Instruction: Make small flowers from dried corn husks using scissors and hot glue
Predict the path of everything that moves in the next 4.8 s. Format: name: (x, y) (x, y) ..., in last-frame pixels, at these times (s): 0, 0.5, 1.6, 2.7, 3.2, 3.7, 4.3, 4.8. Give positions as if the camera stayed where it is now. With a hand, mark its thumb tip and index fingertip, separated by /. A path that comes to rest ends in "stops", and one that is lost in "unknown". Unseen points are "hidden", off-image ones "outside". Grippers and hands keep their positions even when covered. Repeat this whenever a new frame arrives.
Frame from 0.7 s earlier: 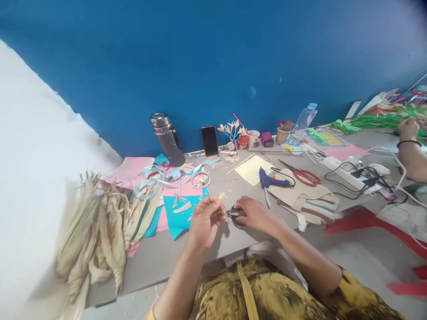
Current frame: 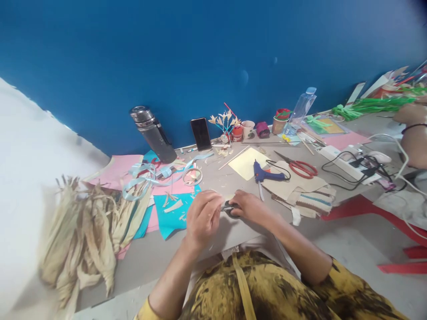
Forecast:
small corn husk petal: (219, 201) (227, 202) (233, 212) (231, 212) (230, 211) (229, 209) (221, 215) (190, 215)
left hand: (224, 205)/(223, 202) (227, 206)/(223, 208) (235, 212)/(231, 216) (233, 212)/(229, 217) (231, 211)/(228, 218) (228, 208)/(226, 215) (220, 217)/(220, 220) (189, 220)/(188, 223)
right hand: (233, 210)/(231, 208) (229, 206)/(231, 196) (231, 209)/(234, 206) (232, 204)/(233, 206) (230, 205)/(232, 206) (230, 199)/(230, 204) (220, 211)/(226, 209) (207, 180)/(206, 179)

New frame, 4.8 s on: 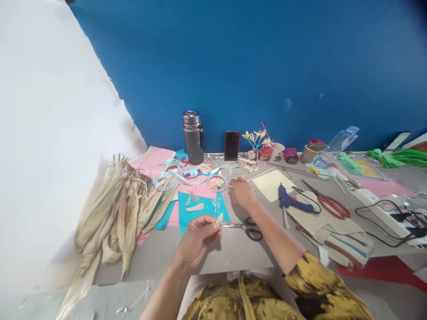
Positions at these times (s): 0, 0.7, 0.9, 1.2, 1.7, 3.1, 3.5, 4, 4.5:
small corn husk petal: (220, 219) (230, 189) (235, 189) (244, 191) (253, 197) (246, 195) (250, 193) (248, 195) (245, 196)
corn husk flower on a thin stem: (249, 167) (245, 179) (252, 184) (252, 193) (258, 205) (248, 197) (253, 194) (251, 196) (250, 196)
left hand: (220, 223)/(215, 226) (231, 196)/(227, 198) (240, 196)/(235, 197) (247, 198)/(240, 199) (255, 204)/(249, 203) (251, 203)/(244, 203) (250, 201)/(249, 202) (250, 203)/(247, 206) (250, 205)/(243, 207)
right hand: (232, 189)/(230, 188) (244, 200)/(244, 202) (251, 202)/(251, 204) (261, 203)/(260, 205) (252, 215)/(251, 218) (247, 209)/(245, 210) (248, 209)/(248, 214) (247, 212)/(248, 218) (246, 212)/(246, 216)

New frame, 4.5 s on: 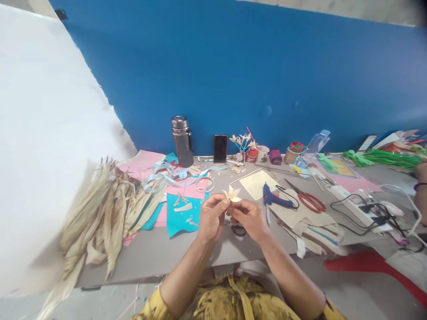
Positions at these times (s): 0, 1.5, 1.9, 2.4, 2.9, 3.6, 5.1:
small corn husk petal: (226, 194) (223, 193) (219, 192) hidden hidden (236, 191) (254, 183)
left hand: (229, 201)/(225, 204) (223, 200)/(221, 202) (220, 198)/(217, 201) (226, 205)/(223, 208) (234, 201)/(233, 204) (237, 192)/(231, 192) (257, 182)/(252, 183)
right hand: (227, 209)/(229, 213) (227, 210)/(228, 215) (234, 203)/(233, 201) (237, 195)/(237, 202) (241, 199)/(240, 208) (278, 202)/(272, 194) (280, 202)/(273, 203)

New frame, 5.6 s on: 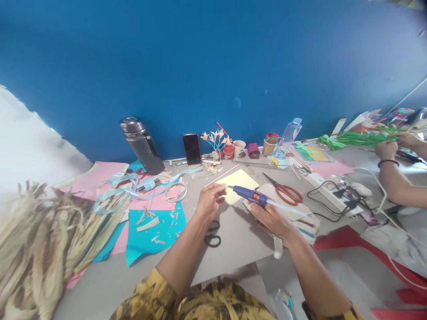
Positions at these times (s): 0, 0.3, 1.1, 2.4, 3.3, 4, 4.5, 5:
small corn husk petal: (224, 188) (224, 188) (183, 190) (187, 190) (193, 198) (197, 194) (197, 197) (195, 198)
corn husk flower on a thin stem: hidden hidden (201, 201) (224, 181) (221, 203) (215, 186) (208, 190) (204, 196)
left hand: (228, 186)/(223, 189) (227, 186)/(223, 188) (184, 195)/(181, 194) (187, 193)/(186, 196) (196, 201)/(193, 205) (195, 197)/(193, 201) (196, 199)/(193, 205) (194, 202)/(192, 208)
right hand: (252, 203)/(249, 206) (251, 204)/(250, 209) (257, 200)/(252, 190) (218, 201)/(219, 203) (223, 204)/(221, 208) (210, 209)/(212, 212) (208, 214)/(209, 217) (208, 215)/(208, 217)

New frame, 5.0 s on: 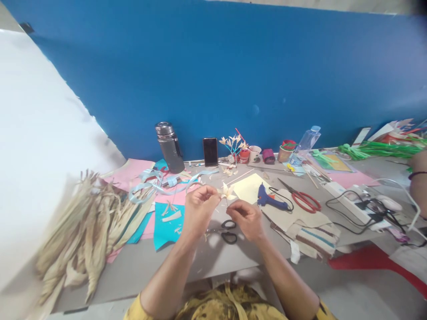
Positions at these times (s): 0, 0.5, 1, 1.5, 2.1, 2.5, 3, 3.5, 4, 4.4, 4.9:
corn husk flower on a thin stem: (227, 192) (229, 191) (228, 191) (227, 192) (228, 194) (228, 195) (226, 196) (229, 201) (223, 204) (221, 203) (237, 193)
left hand: (220, 196)/(218, 201) (219, 198)/(222, 200) (227, 199)/(226, 202) (223, 201)/(227, 203) (225, 202)/(226, 204) (224, 202)/(226, 202) (223, 202)/(226, 201) (223, 203)/(227, 203) (220, 205)/(224, 206) (219, 205)/(222, 207) (221, 206)/(223, 203)
right hand: (229, 210)/(228, 213) (230, 211)/(230, 214) (229, 211)/(230, 214) (229, 210)/(229, 214) (227, 210)/(227, 212) (230, 208)/(229, 212) (227, 206)/(227, 211) (228, 205)/(227, 208) (227, 206)/(223, 210) (225, 207)/(223, 216) (228, 202)/(227, 207)

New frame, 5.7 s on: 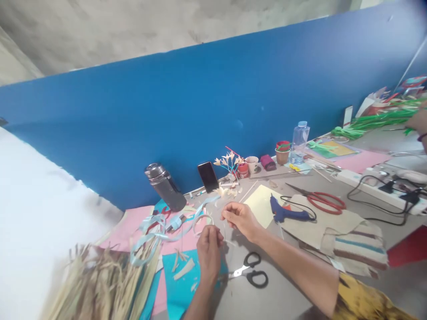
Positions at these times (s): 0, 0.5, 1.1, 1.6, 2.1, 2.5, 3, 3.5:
corn husk flower on a thin stem: (225, 191) (224, 195) (216, 206) (213, 217) (211, 216) (211, 219) (211, 219) (215, 222)
left hand: (213, 227)/(219, 237) (218, 230)/(225, 243) (219, 218)/(220, 218) (218, 224)/(217, 224) (214, 226)/(216, 224) (214, 227)/(216, 225) (215, 227)/(218, 228) (215, 229)/(219, 229)
right hand: (221, 214)/(223, 219) (226, 216)/(225, 218) (225, 221)/(224, 226) (224, 226)/(223, 231) (223, 228)/(223, 233) (223, 229)/(222, 235) (223, 231)/(223, 238) (223, 235)/(222, 240)

